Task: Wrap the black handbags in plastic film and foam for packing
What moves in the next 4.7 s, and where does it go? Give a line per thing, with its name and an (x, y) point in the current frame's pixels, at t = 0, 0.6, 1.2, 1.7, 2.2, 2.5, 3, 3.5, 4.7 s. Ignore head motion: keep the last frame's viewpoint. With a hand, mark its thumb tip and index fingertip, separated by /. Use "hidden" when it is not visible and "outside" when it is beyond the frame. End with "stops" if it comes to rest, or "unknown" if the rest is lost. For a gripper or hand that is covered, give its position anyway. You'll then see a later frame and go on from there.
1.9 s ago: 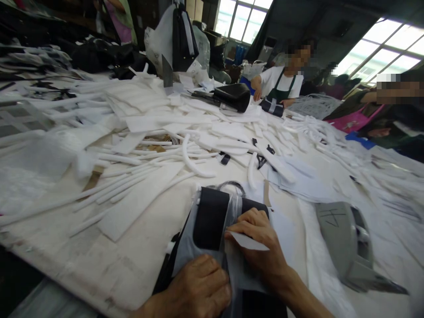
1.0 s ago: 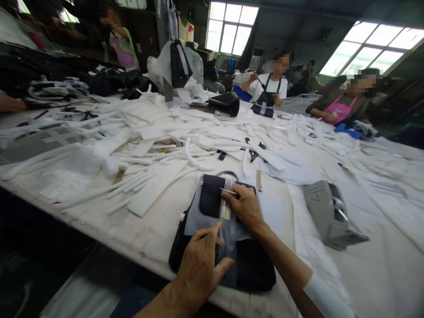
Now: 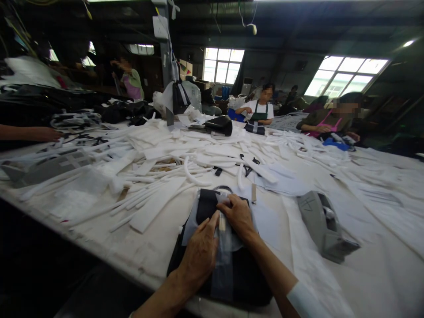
long translucent film strip: (223, 243) (221, 237) (221, 232) (220, 213) (232, 199) (224, 169) (224, 159) (224, 220) (221, 267)
left hand: (213, 235)/(218, 213) (213, 239)/(227, 223) (213, 241)/(224, 223) (216, 239)/(223, 220) (216, 237)/(223, 219) (221, 240)/(227, 225) (217, 234)/(225, 225) (211, 238)/(223, 227) (226, 282)/(227, 249)
right hand: (220, 203)/(226, 208) outside/(271, 313) (229, 257)/(220, 259) (236, 264)/(219, 221) (239, 202)/(241, 208) (232, 158)/(238, 161) (224, 137)/(227, 137) (223, 254)/(218, 255) outside

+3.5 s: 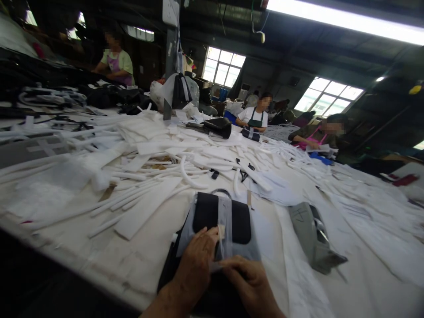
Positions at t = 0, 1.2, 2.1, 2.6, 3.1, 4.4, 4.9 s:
long translucent film strip: (225, 230) (220, 286) (224, 254) (223, 234) (223, 242) (227, 234) (227, 234)
left hand: (210, 249)/(224, 238) (223, 300)/(226, 263) (214, 283)/(220, 279) (219, 292)/(217, 256) (209, 274)/(221, 256) (223, 252)/(226, 232) (224, 255)/(226, 233)
right hand: (225, 270)/(219, 271) outside (234, 256)/(224, 253) (223, 229)/(226, 232) (220, 227)/(228, 228) (334, 236)/(332, 244) (337, 234)/(338, 240)

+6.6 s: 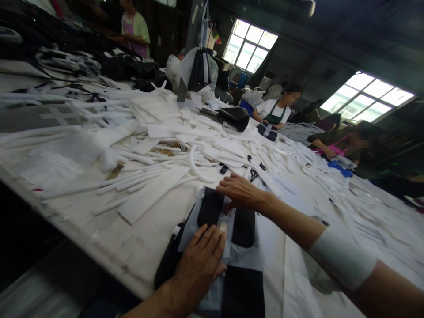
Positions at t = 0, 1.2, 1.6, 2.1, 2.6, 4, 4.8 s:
black handbag: (217, 256) (217, 256) (217, 256) (217, 256) (217, 256) (232, 199) (238, 195)
long translucent film strip: (223, 231) (239, 195) stops
translucent flap liner sheet: (240, 256) (212, 248) (213, 247) (213, 246) (205, 192) stops
flat white foam strip: hidden hidden hidden hidden hidden (232, 159) (251, 162)
left hand: (229, 261)/(228, 234) (200, 207)/(191, 213) (204, 199)/(196, 202) (205, 186)/(203, 190) (221, 211)/(220, 189) (217, 158)/(219, 155) (227, 161)/(225, 163)
right hand: (227, 211)/(220, 192) (261, 253)/(269, 270) (258, 255)/(268, 273) (256, 264)/(270, 276) (229, 221)/(236, 199) (228, 179)/(224, 191) (243, 168)/(239, 169)

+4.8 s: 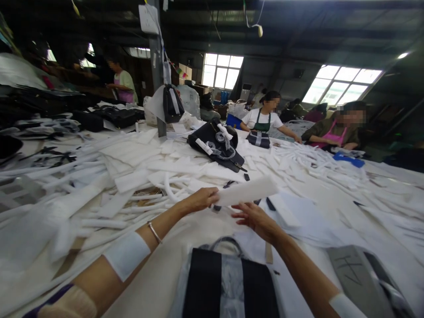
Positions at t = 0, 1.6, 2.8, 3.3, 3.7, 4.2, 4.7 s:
flat white foam strip: (246, 191) (269, 214) stops
black leather hang tag with strap: (217, 208) (217, 201) (252, 256) (247, 248) (247, 237) (232, 234) (234, 232)
left hand: (218, 198)/(218, 201) (223, 196)/(222, 203) (229, 251)/(236, 247) (220, 227)/(216, 226) (219, 232)/(222, 229) (231, 215)/(227, 213) (230, 222)/(228, 221)
right hand: (238, 205)/(235, 204) (237, 209)/(232, 217) (235, 241)/(233, 254) (253, 251)/(243, 247) (245, 240)/(237, 226) (232, 223)/(229, 221) (234, 218)/(239, 224)

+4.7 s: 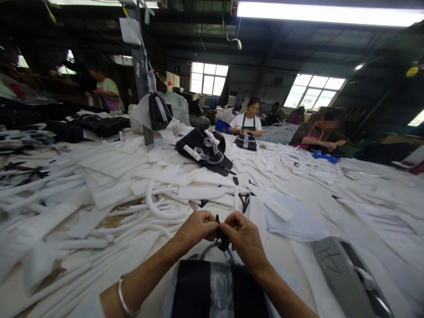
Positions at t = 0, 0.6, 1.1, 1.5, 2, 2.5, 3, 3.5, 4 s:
black leather hang tag with strap: (222, 237) (223, 241) (222, 240) (218, 235) (222, 233) (221, 231) (222, 235) (224, 242) (220, 245)
left hand: (218, 227)/(217, 226) (219, 232)/(224, 234) (219, 229)/(219, 232) (217, 224)/(218, 227) (220, 229)/(221, 230) (221, 234)/(219, 227) (220, 230)/(222, 230) (218, 240)/(222, 242) (218, 239)/(223, 239)
right hand: (221, 222)/(227, 228) (228, 231)/(227, 220) (225, 226)/(228, 227) (223, 239)/(225, 237) (224, 224)/(228, 227) (225, 222)/(224, 226) (227, 228)/(225, 228) (234, 247)/(226, 247) (237, 253)/(226, 258)

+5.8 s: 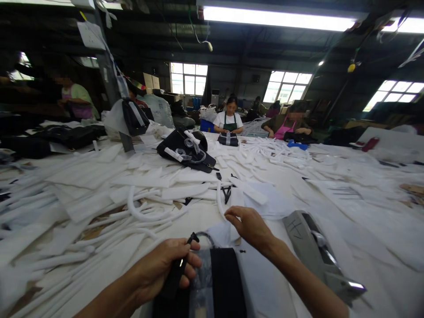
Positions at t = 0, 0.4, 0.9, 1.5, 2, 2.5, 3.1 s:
black leather hang tag with strap: (176, 274) (174, 276) (182, 264) (177, 283) (174, 292) stops
left hand: (196, 243)/(198, 246) (188, 251)/(192, 263) (186, 259)/(190, 273) (190, 257)/(193, 266) stops
right hand: (228, 217)/(224, 220) (243, 231)/(243, 235) (228, 197)/(228, 201) (264, 250)/(267, 252) (271, 266)/(275, 267) outside (268, 264)/(273, 265)

